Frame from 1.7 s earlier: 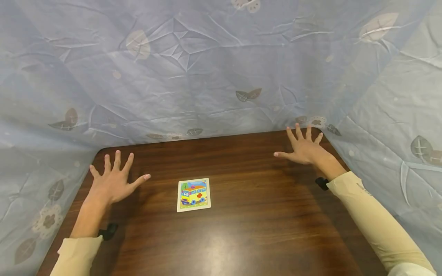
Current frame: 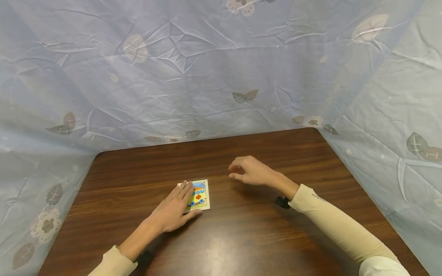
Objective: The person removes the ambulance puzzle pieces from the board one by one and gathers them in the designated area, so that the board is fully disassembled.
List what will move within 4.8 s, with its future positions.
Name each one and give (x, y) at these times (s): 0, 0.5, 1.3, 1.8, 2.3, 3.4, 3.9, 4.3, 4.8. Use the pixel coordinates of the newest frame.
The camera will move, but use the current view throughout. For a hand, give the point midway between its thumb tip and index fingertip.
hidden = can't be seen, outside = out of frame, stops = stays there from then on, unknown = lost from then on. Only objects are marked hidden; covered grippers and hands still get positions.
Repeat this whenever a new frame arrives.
blue and orange corner puzzle piece: (201, 186) (201, 186) (201, 186) (201, 187) (200, 186) (201, 186) (201, 185) (208, 179) (226, 163)
right hand: (229, 174) (214, 182) (200, 188) (200, 188) (200, 187) (202, 184) (201, 183) (209, 174) (227, 161)

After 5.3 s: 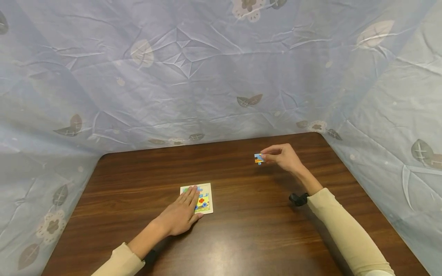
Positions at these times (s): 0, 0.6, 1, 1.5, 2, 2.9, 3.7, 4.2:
blue and orange corner puzzle piece: (259, 159) (286, 162) (290, 163) stops
right hand: (261, 155) (287, 158) (291, 160) (291, 162) (292, 164) (287, 155) (223, 176) (204, 187)

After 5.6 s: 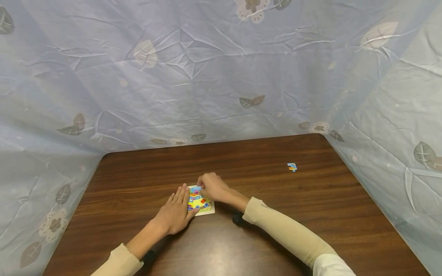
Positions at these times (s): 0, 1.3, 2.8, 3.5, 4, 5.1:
blue and red edge puzzle piece: (196, 191) (196, 192) (261, 164) (274, 166) stops
right hand: (199, 189) (199, 191) (263, 162) (278, 163) stops

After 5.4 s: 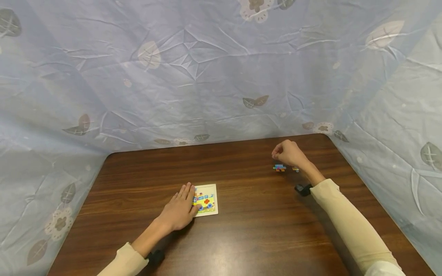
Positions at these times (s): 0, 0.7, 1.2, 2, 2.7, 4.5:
green corner puzzle piece: hidden (193, 192) (193, 192) (193, 192) (193, 191) (246, 161)
right hand: (272, 157) (222, 174) (200, 190) (198, 195) (196, 195) (246, 159)

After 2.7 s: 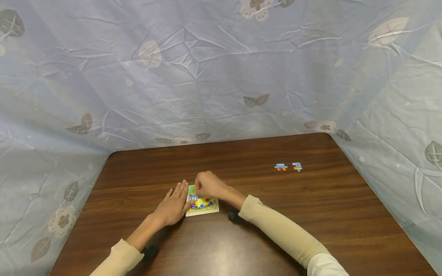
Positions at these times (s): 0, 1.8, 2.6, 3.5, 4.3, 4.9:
green corner puzzle piece: (193, 190) (246, 160) (264, 165) stops
right hand: (197, 194) (247, 158) (265, 163) (266, 165) (266, 165) (251, 161)

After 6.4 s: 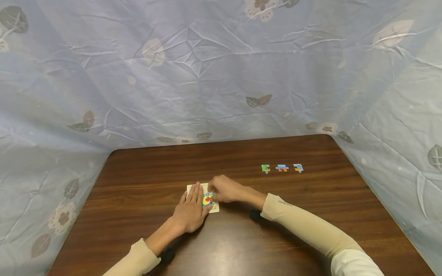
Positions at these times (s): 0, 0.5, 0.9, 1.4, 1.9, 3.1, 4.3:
yellow puzzle piece with red cross: (210, 197) (210, 197) (210, 197) (210, 195) (217, 188) (274, 172) (303, 179)
right hand: (210, 196) (210, 195) (211, 196) (213, 194) (218, 185) (276, 168) (305, 176)

